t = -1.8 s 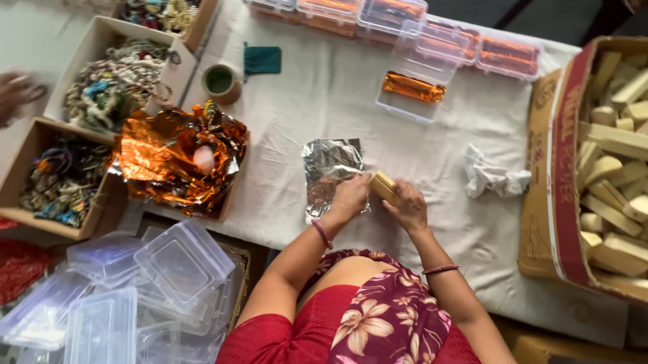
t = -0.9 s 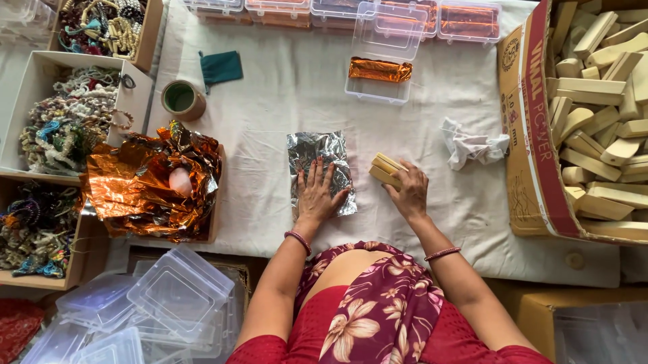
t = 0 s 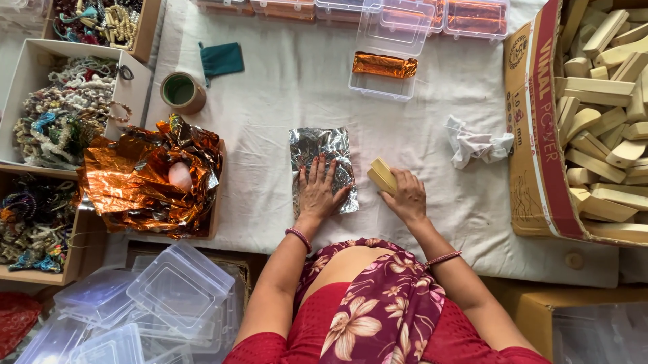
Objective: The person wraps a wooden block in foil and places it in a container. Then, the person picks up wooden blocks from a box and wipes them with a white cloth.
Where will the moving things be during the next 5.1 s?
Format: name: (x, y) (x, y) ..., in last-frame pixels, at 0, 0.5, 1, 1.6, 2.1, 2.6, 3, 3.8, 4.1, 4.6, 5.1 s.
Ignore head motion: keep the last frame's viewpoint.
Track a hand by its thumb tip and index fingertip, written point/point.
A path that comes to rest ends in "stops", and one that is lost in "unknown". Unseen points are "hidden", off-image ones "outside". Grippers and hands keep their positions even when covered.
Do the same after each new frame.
orange and silver foil sheet: (323, 169) (342, 171) (350, 171) (350, 171) (353, 171) (354, 177) (353, 170) (351, 170) (345, 172) (353, 155) (353, 160)
pair of wooden blocks: (384, 177) (346, 158) (351, 178) (358, 180) (355, 184) hidden hidden hidden hidden hidden hidden
left hand: (349, 188)/(333, 159) (366, 193)/(351, 165) (346, 191)/(342, 162) (350, 193)/(350, 168) (350, 197)/(352, 174) (358, 203)/(353, 176) (346, 170)/(339, 169) (343, 171)/(334, 170) (323, 166)/(320, 165) (352, 187)/(348, 173) (352, 191)/(350, 174)
right hand: (380, 193)/(393, 172) (349, 171)/(353, 148) (356, 188)/(349, 166) (361, 195)/(366, 159) (355, 224)/(357, 191) (375, 190)/(375, 179) (373, 166)/(373, 160) (359, 187)/(357, 172) (358, 187)/(356, 168) (363, 186)/(359, 164) (380, 165)/(378, 156)

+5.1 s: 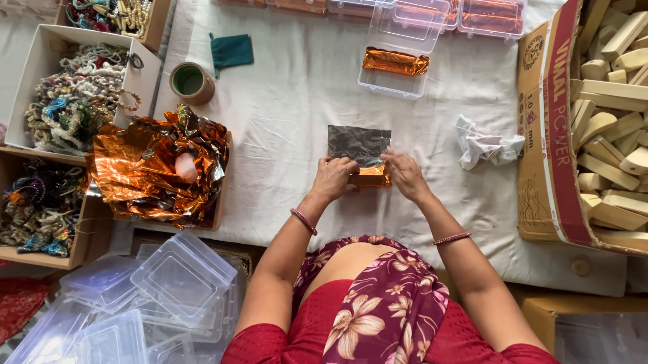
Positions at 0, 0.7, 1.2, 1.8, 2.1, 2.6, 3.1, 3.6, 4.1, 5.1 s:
orange and silver foil sheet: (359, 158) (362, 159) (362, 156) (363, 155) (363, 154) (364, 151) (361, 155) (362, 156) (362, 159) (384, 103)
left hand: (357, 189)/(356, 172) (357, 191)/(357, 175) (354, 186)/(357, 164) (361, 165)/(356, 158) (362, 170)/(358, 157) (361, 164)/(360, 152) (354, 171)/(356, 153) (361, 171)/(358, 153) (363, 167)/(356, 155) (337, 164)/(329, 142)
right hand: (387, 163)/(384, 155) (370, 194)/(368, 176) (372, 177)/(372, 168) (375, 169)/(377, 166) (375, 166)/(378, 160) (371, 170)/(366, 157) (367, 160)/(371, 147) (373, 152)/(371, 151) (377, 168)/(373, 157) (403, 117)/(404, 100)

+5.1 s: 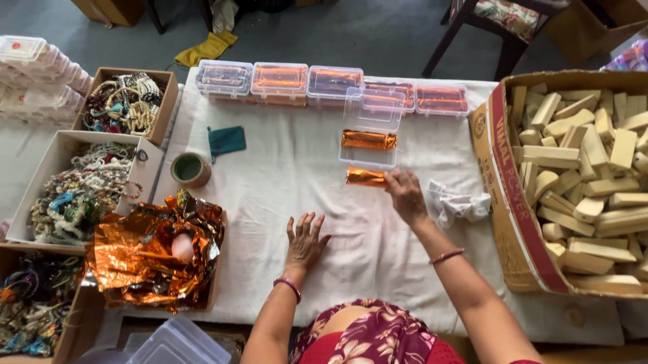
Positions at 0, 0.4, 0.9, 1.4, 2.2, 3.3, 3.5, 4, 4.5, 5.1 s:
orange and silver foil sheet: (368, 178) (364, 160) (368, 158) (363, 156) hidden hidden hidden hidden hidden hidden
clear plastic lidded container: (369, 148) (369, 148) (369, 148) (368, 146) (410, 93) (398, 93) stops
right hand: (386, 188)/(385, 175) (380, 160)/(376, 153) (378, 150)/(381, 139) (365, 152)/(377, 144) (416, 108)/(415, 105) (496, 124)/(507, 102) (532, 175)/(557, 169) (631, 189)/outside outside (574, 144)/(600, 132)

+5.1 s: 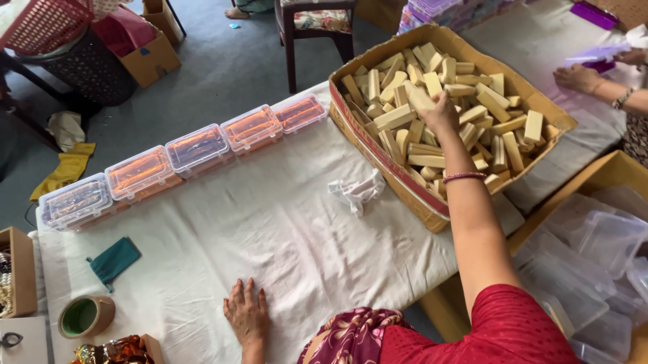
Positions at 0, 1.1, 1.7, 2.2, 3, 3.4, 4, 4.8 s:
white wiping cloth: (356, 191) (356, 191) (361, 214) (268, 280) (288, 278) (291, 268) (295, 289) (338, 294)
pale wooden block: (418, 97) (282, 269) (296, 259) (287, 275) (292, 265) (299, 279) (306, 286) (333, 284)
left hand: (262, 291)/(248, 279) (269, 286)/(255, 273) (297, 266)/(295, 262) (270, 260)/(295, 254) (289, 261)/(293, 250) (294, 264)/(304, 261) (300, 269)/(310, 268) (322, 273)/(329, 266)
right hand: (424, 112)/(436, 95) (295, 265)/(288, 251) (360, 214)/(365, 199) (284, 286)/(282, 259) (307, 244)/(307, 236) (301, 243)/(303, 233) (304, 259)/(306, 246) (330, 274)/(323, 257)

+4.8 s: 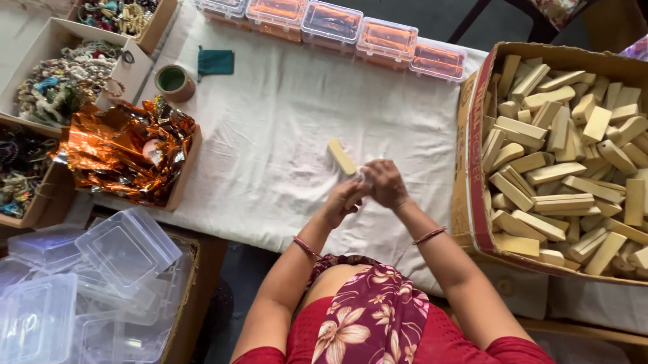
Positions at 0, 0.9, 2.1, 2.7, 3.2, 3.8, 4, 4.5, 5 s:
white wiping cloth: (362, 178) (307, 157) (366, 141) (325, 155) (321, 156) (364, 150) (325, 160) (334, 142) (332, 147)
pale wooden block: (354, 194) (304, 172) (341, 166) (338, 142) (338, 141) (367, 130) stops
pale wooden block: (341, 157) (341, 157) (341, 157) (341, 157) (341, 157) (329, 157) (333, 155) (326, 163) (327, 165)
left hand: (353, 181)/(362, 182) (317, 157)/(332, 161) (347, 169)/(357, 169) (333, 146)/(346, 146) (336, 142)/(350, 154) (326, 151)/(334, 154) (326, 153)/(335, 150) (314, 142)/(335, 154) (316, 143)/(330, 158)
right hand: (359, 183)/(364, 168) (308, 171)/(309, 157) (364, 153)/(370, 145) (328, 174)/(327, 159) (320, 178)/(317, 161) (365, 157)/(368, 157) (345, 166)/(344, 153) (333, 160)/(337, 144) (336, 171)/(327, 158)

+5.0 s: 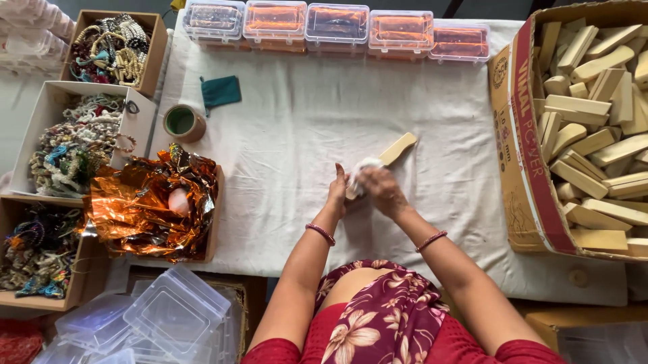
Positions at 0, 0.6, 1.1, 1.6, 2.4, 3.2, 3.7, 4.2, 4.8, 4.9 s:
white wiping cloth: (361, 175) (370, 171) (354, 184) (360, 184) (365, 172) (359, 189) (388, 156) (388, 157) (388, 180) (379, 191)
pale wooden block: (398, 149) (398, 149) (398, 149) (398, 149) (398, 149) (398, 149) (398, 149) (398, 146) (375, 170) (364, 166)
pale wooden block: (354, 188) (355, 189) (364, 174) (360, 181) (355, 191) (359, 176) (359, 188) (355, 180) (357, 183) (357, 178)
left hand: (336, 165)/(351, 175) (337, 164)/(358, 176) (334, 165)/(360, 176) (335, 166)/(358, 179) (349, 170)/(357, 180) (350, 177)/(358, 176) (346, 168)/(365, 183) (349, 167)/(357, 172) (354, 173)/(352, 162) (360, 168)/(359, 158)
right hand: (364, 192)/(353, 181) (367, 184)/(360, 176) (357, 197)/(350, 188) (361, 187)/(363, 178) (368, 185)/(362, 169) (379, 190)/(365, 180) (383, 168)/(373, 157) (381, 175)/(380, 161) (377, 190)/(379, 184) (374, 194)/(375, 188)

